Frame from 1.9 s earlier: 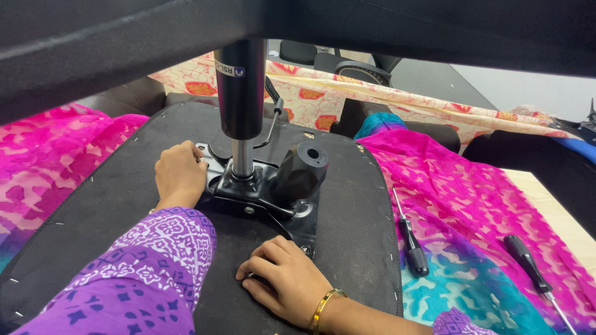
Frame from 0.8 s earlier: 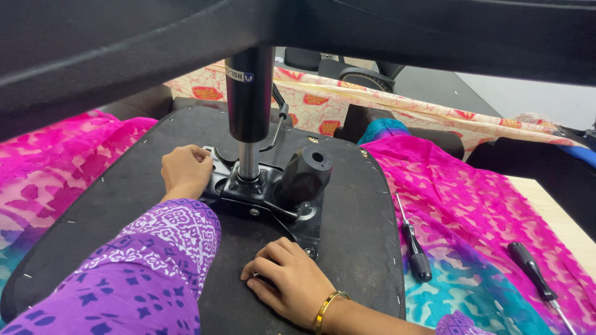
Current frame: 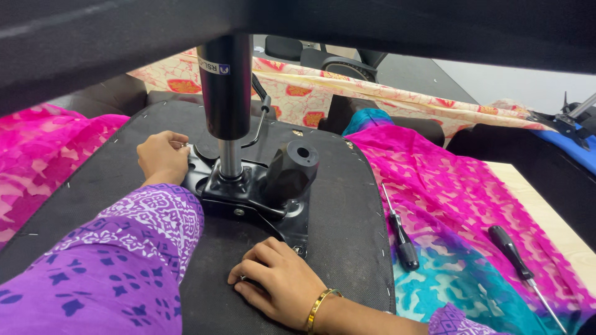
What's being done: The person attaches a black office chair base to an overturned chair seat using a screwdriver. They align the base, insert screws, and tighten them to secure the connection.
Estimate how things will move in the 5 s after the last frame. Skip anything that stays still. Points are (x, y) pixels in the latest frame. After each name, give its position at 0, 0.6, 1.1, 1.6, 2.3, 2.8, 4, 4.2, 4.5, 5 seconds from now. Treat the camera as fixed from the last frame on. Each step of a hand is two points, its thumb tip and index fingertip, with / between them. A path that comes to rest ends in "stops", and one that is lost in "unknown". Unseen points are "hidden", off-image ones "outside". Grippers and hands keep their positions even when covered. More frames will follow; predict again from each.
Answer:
left hand: (186, 148)/(185, 140) (190, 147)/(189, 142) (188, 146)/(192, 143) (190, 147)/(191, 143) (190, 149)/(188, 144) (190, 148)/(190, 142) (186, 145)/(191, 134) (186, 142)/(196, 133) (187, 147)/(190, 138) (200, 137)/(200, 128)

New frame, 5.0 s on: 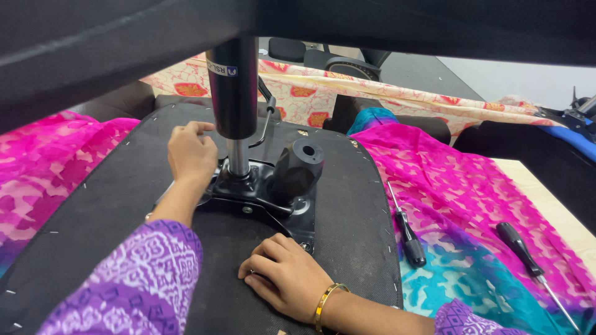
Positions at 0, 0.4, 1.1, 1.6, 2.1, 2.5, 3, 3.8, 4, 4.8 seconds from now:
long silver screw: hidden hidden hidden hidden hidden (332, 214) (342, 193) hidden hidden hidden
left hand: (208, 138)/(209, 129) (248, 146)/(236, 144) (252, 147)/(238, 146) (253, 147)/(236, 143) (256, 148)/(236, 139) (252, 170)/(222, 151) (317, 262)/(298, 225) (319, 259)/(303, 234) (318, 259)/(301, 235) (312, 254)/(300, 236)
right hand: (248, 282)/(245, 276) (250, 278)/(246, 274) (312, 223)/(316, 225) (287, 249)/(297, 213) (290, 248)/(299, 212) (330, 216)/(314, 202) (337, 201)/(336, 189) (321, 170)/(321, 164) (319, 170)/(320, 165) (322, 168)/(326, 160)

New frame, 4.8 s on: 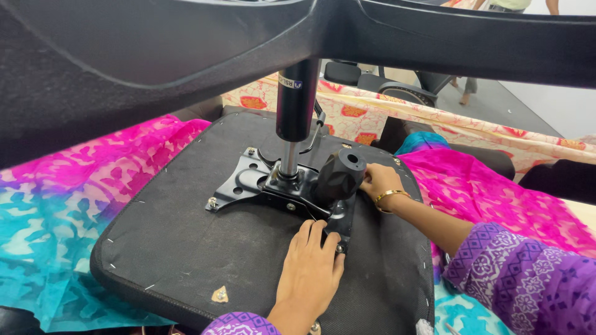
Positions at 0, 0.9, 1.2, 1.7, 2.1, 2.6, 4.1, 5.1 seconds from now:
long silver screw: hidden (341, 245) (337, 246) (341, 245) (343, 233) hidden hidden hidden
left hand: (343, 256)/(334, 238) (327, 243)/(320, 237) (326, 244)/(320, 237) (330, 243)/(321, 237) (351, 238)/(336, 234) (348, 262)/(339, 233) (347, 253)/(342, 237) (352, 253)/(342, 235)
right hand: (359, 182)/(364, 176) (348, 243)/(347, 233) (336, 253)/(336, 241) (337, 256)/(344, 231) (352, 239)/(343, 220) (360, 178)/(361, 170) stops

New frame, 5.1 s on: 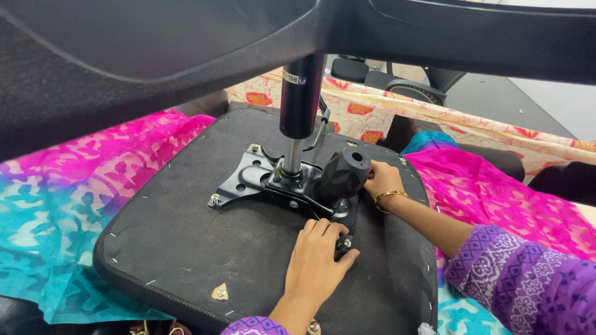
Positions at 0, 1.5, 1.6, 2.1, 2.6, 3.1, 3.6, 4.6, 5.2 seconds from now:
small black-handled screwdriver: (446, 260) (446, 260) (446, 260) (445, 244) (488, 233) (374, 276) (353, 299) (327, 307) outside
silver screw: (313, 327) (313, 327) (313, 327) (313, 327) (313, 327) (313, 327) (311, 326) outside outside
left hand: (355, 253)/(344, 235) (318, 269)/(329, 246) (316, 282)/(328, 256) (316, 334)/(318, 307) outside/(325, 296) outside/(318, 305) outside/(314, 318) outside/(312, 325) outside/(320, 302)
right hand: (358, 176)/(362, 169) (369, 238)/(359, 229) (371, 239)/(361, 231) (435, 249)/(445, 233) (495, 233)/(514, 216) (400, 241)/(410, 183) (373, 267)/(378, 202) (355, 246)/(329, 234) (337, 284)/(294, 287)

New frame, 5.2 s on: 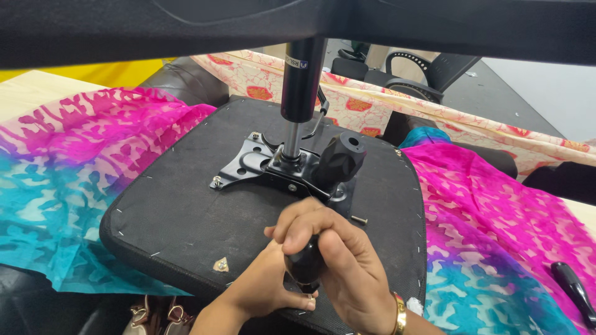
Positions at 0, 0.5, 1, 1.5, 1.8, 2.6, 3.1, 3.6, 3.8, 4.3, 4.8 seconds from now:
small black-handled screwdriver: (305, 265) (320, 241) (324, 243) (327, 239) (327, 240) (327, 238) (326, 238) (331, 232) (335, 234) (331, 232) (328, 233)
left hand: (315, 309)/(314, 277) (311, 314)/(311, 299) stops
right hand: (330, 236)/(291, 243) (348, 209)/(319, 197) (340, 210)/(319, 193) (339, 209)/(325, 187) (348, 207)/(328, 187) (341, 210)/(330, 181) (343, 206)/(331, 179) (358, 200)/(342, 172) (354, 200)/(346, 171) (342, 205)/(337, 171) (350, 202)/(333, 174)

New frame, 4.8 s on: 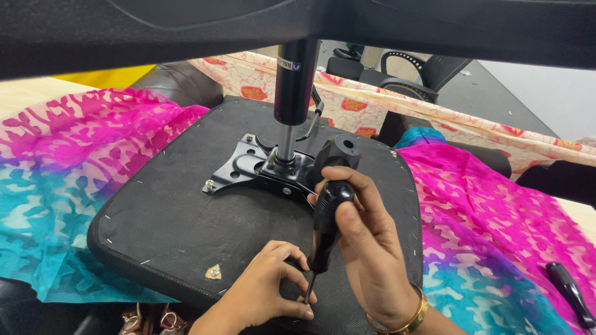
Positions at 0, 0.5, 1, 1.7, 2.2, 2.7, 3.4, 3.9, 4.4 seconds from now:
right hand: (347, 206)/(330, 177) (353, 202)/(332, 174) (358, 200)/(334, 176) (349, 200)/(336, 169) (353, 195)/(323, 178) (355, 194)/(331, 168) (340, 199)/(328, 173) (338, 199)/(321, 180) (341, 193)/(320, 175)

